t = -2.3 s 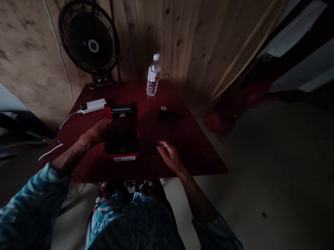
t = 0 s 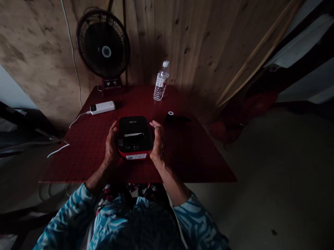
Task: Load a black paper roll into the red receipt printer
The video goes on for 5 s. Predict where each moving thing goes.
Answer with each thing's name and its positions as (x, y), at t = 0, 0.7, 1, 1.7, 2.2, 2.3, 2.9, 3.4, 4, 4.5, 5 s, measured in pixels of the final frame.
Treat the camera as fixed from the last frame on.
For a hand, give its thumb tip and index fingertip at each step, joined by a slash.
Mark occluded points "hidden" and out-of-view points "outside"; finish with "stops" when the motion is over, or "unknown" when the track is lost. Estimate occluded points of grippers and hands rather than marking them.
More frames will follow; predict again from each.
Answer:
red and black receipt printer: (135, 138) (134, 137) (134, 134) (134, 133) (134, 131) stops
black paper roll: hidden hidden hidden hidden hidden hidden hidden (121, 113) (98, 132) stops
black paper roll: (170, 117) (170, 117) (170, 117) (170, 117) (170, 117) (170, 117) (170, 117) (170, 117) (171, 116) (177, 121) (147, 147)
left hand: (116, 128)/(119, 121) (122, 140)/(119, 123) (122, 136)/(120, 121) (122, 136)/(121, 120) (120, 134)/(119, 120) (123, 129)/(126, 119) (136, 131)/(138, 130) (119, 120)/(120, 109) (102, 133)/(98, 124) (95, 129)/(93, 121) (146, 146)/(148, 142)
right hand: (159, 129)/(150, 123) (152, 143)/(146, 134) unknown

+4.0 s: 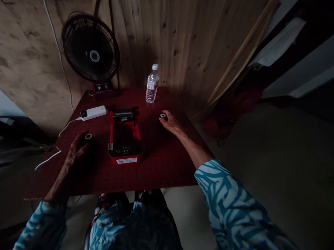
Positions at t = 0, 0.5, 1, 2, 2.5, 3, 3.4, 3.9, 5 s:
black paper roll: (163, 119) (168, 124) (136, 156) hidden hidden hidden hidden hidden hidden
left hand: (92, 141)/(89, 132) (84, 138)/(82, 129) (134, 156)/(138, 150) (125, 134)/(130, 136) (125, 147)/(127, 141) (124, 156)/(127, 153) (121, 158)/(126, 152) (113, 134)/(109, 124) (112, 143)/(111, 129)
right hand: (160, 119)/(159, 113) (169, 119)/(167, 116) (142, 159)/(137, 147) (143, 168)/(134, 167) (159, 149)/(154, 149) (144, 119)/(140, 114) (139, 125)/(136, 127) (138, 133)/(139, 124) (145, 137)/(139, 133)

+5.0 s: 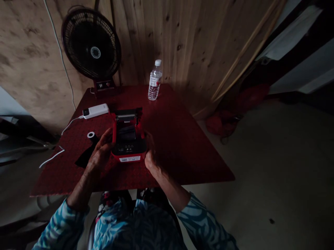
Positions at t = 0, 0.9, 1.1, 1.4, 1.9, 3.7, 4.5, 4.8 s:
black paper roll: (92, 138) (92, 138) (92, 138) (92, 138) (92, 138) (117, 127) hidden hidden
black paper roll: hidden hidden hidden (134, 124) (147, 139) (179, 130) stops
left hand: (115, 142)/(113, 127) (128, 131)/(132, 133) (124, 132)/(131, 132) (127, 131)/(129, 124) (143, 145)/(139, 137) (116, 135)/(117, 124) unknown
right hand: (147, 136)/(142, 132) (147, 136)/(141, 131) (147, 136)/(141, 131) (147, 134)/(144, 129) (145, 140)/(142, 128) (178, 136)/(181, 121) (190, 139)/(191, 130) (205, 132)/(208, 124)

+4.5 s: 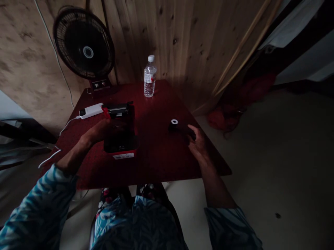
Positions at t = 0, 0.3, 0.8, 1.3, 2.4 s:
right hand: (186, 134)/(186, 125) (198, 127)/(201, 118) (134, 103)/(127, 105) (135, 131)/(132, 126) (142, 137)/(136, 132)

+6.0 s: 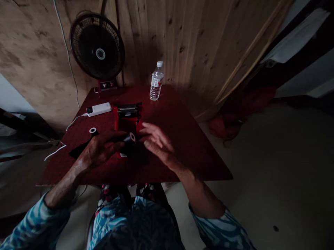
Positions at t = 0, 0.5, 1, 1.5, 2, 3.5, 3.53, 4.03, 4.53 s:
red and black receipt printer: (129, 128) (129, 128) (129, 128) (129, 128) (130, 129) (129, 135) stops
left hand: (123, 143)/(126, 135) (126, 129)/(134, 125) (131, 128)/(135, 131) (126, 137)/(127, 140) (129, 149)/(131, 147) (109, 137)/(107, 130) (110, 138)/(109, 131) (115, 138)/(115, 125) (116, 138)/(115, 125)
right hand: (144, 141)/(141, 126) (156, 143)/(152, 137) (155, 144)/(151, 138) (156, 144)/(151, 138) (142, 99)/(135, 104) (153, 148)/(151, 141) (153, 148)/(150, 142) (153, 149)/(150, 144) (153, 149)/(149, 145)

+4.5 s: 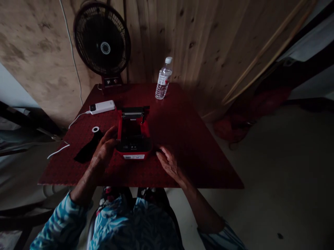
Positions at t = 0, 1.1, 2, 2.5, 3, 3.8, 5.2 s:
black paper roll: (97, 133) (97, 133) (97, 133) (97, 134) (115, 128) hidden hidden
black paper roll: hidden hidden (158, 147) (184, 130) stops
right hand: (158, 152)/(154, 148) (157, 153)/(152, 148) (162, 145)/(161, 137) (183, 131)/(184, 124) (198, 134)/(203, 124) (210, 165)/(210, 153) (147, 128)/(148, 119)

